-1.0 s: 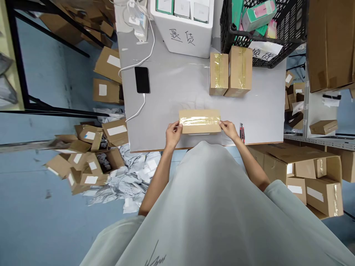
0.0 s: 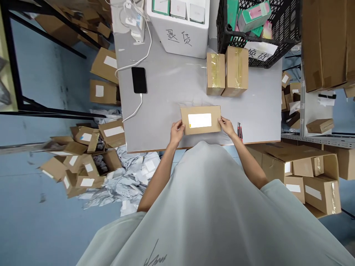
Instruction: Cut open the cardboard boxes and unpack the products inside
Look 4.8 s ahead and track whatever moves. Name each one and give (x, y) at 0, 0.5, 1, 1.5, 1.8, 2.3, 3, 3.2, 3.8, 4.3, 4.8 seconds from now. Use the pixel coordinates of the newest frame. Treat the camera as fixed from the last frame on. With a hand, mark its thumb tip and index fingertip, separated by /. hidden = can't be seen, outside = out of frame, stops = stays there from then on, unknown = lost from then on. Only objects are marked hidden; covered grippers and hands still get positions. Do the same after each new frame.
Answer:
long taped cardboard box: (201, 120) (202, 119) (214, 115) (202, 113) (212, 110) (211, 111) (215, 115) (219, 115) (212, 114) (201, 119) (199, 122)
left hand: (184, 123)/(183, 120) (183, 123)/(188, 125) (198, 119)/(201, 120) (190, 119)/(190, 115) (196, 119)/(195, 116) (193, 119)/(194, 114) (207, 121)/(203, 114) (209, 120)/(208, 114) (196, 119)/(195, 108) (179, 123)/(182, 123) (185, 100)/(183, 96)

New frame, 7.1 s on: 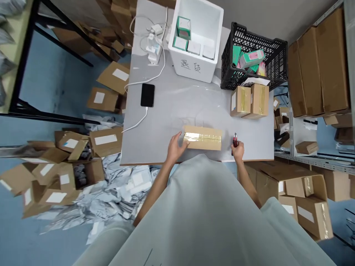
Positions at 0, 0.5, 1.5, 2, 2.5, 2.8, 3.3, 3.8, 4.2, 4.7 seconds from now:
long taped cardboard box: (202, 137) (202, 138) (203, 138) (202, 137) (202, 137) (200, 137) (204, 139) (229, 138) (228, 140) (226, 143)
red and black utility knife: (235, 141) (196, 140) (192, 143) (200, 143) (234, 143) (235, 141) (234, 143) (242, 146) (236, 147) (231, 149)
left hand: (188, 142)/(182, 131) (191, 144)/(188, 128) (192, 144)/(189, 129) (192, 143)/(187, 128) (193, 143)/(186, 127) (192, 143)/(183, 128) (216, 152)/(219, 130) (227, 152)/(227, 124) (228, 137)/(222, 129) (221, 134)/(220, 132)
right hand: (233, 145)/(235, 142) (197, 143)/(199, 135) (194, 143)/(190, 137) (198, 143)/(192, 138) (230, 144)/(222, 139) (231, 143)/(222, 139) (233, 145)/(231, 140) (236, 147)/(238, 139) (231, 149)/(231, 140) (227, 151)/(226, 143)

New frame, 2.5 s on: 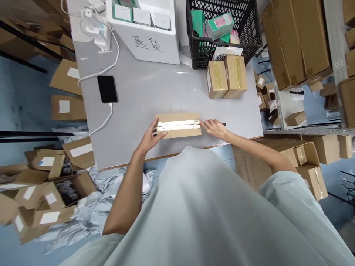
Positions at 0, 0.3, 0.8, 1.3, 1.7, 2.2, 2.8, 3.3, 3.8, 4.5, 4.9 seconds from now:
long taped cardboard box: (179, 125) (177, 125) (179, 126) (204, 120) (202, 121) (201, 125) (204, 124) (204, 122) (195, 119) (202, 115) (202, 114)
red and black utility knife: (212, 123) (214, 123) (215, 125) (221, 125) (213, 126) (206, 130) (209, 127) (213, 130) (214, 124) (195, 124) (191, 123)
left hand: (167, 132)/(158, 117) (167, 133)/(156, 119) (198, 138)/(197, 114) (207, 135)/(199, 104) (200, 117)/(194, 110) (193, 116)/(193, 114) (200, 114)/(199, 113) (199, 110)/(199, 109) (185, 109)/(181, 109) (188, 111)/(185, 111) (187, 111)/(185, 111)
right hand: (208, 126)/(201, 123) (211, 125)/(202, 123) (215, 127)/(212, 122) (216, 128)/(217, 120) (209, 131)/(208, 121) (204, 133)/(202, 124) (208, 131)/(207, 122) (212, 133)/(210, 126) (209, 126)/(211, 130) (198, 129)/(194, 119) (195, 128)/(191, 118)

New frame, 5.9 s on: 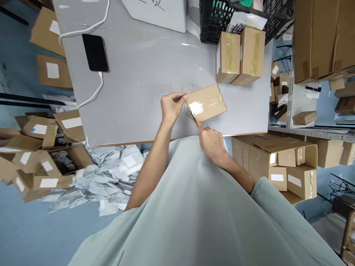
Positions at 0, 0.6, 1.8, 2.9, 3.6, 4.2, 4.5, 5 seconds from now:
long taped cardboard box: (206, 103) (205, 100) (202, 99) (207, 102) (200, 103) (186, 111) (204, 116) (204, 116)
red and black utility knife: (196, 122) (230, 107) (226, 106) (229, 114) (240, 118) (215, 112) (230, 118) (196, 122)
left hand: (188, 95)/(187, 95) (221, 107)/(222, 95) (221, 105)/(222, 95) (222, 109)/(224, 99) (211, 120)/(209, 88) (171, 130)/(162, 107) (189, 132)/(184, 114) (185, 127)/(185, 113)
right hand: (204, 134)/(199, 122) (230, 112)/(231, 101) (225, 110)/(222, 95) (232, 123)/(228, 109) (236, 121)/(237, 117) (211, 114)/(213, 116) (227, 120)/(227, 121) (199, 125)/(196, 121)

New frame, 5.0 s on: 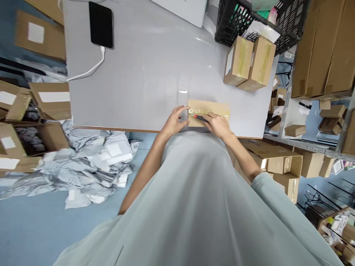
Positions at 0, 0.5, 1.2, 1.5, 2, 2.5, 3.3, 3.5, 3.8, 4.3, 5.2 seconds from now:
red and black utility knife: (201, 118) (200, 117) (208, 115) (237, 118) (234, 120) (245, 130) (217, 119) (213, 119) (204, 119) (198, 116) (198, 123)
left hand: (189, 121)/(190, 108) (189, 120)/(190, 108) (189, 120)/(189, 108) (190, 120)/(189, 108) (193, 122)/(194, 107) (221, 131)/(228, 107) (203, 129)/(192, 94) (196, 108)/(192, 97) (196, 102)/(191, 98) (197, 101)/(191, 98) unknown
right hand: (204, 121)/(201, 117) (205, 118)/(202, 117) (209, 117)/(210, 117) (239, 120)/(236, 120) (237, 123)/(234, 118) (246, 134)/(245, 128) (216, 121)/(212, 117) (211, 123)/(208, 117) (205, 123)/(202, 112) (202, 121)/(198, 111) (202, 134)/(200, 121)

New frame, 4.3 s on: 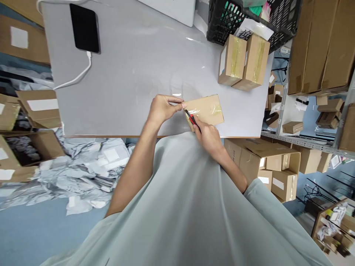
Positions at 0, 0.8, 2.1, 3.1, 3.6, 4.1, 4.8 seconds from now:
red and black utility knife: (192, 120) (193, 128) (197, 133) (197, 137) (232, 121) (226, 121) (224, 117)
right hand: (196, 126)/(192, 115) (197, 139)/(194, 125) (204, 144)/(199, 131) (201, 151)/(198, 135) (232, 125)/(235, 118) (226, 125)/(227, 114) (226, 126)/(227, 113)

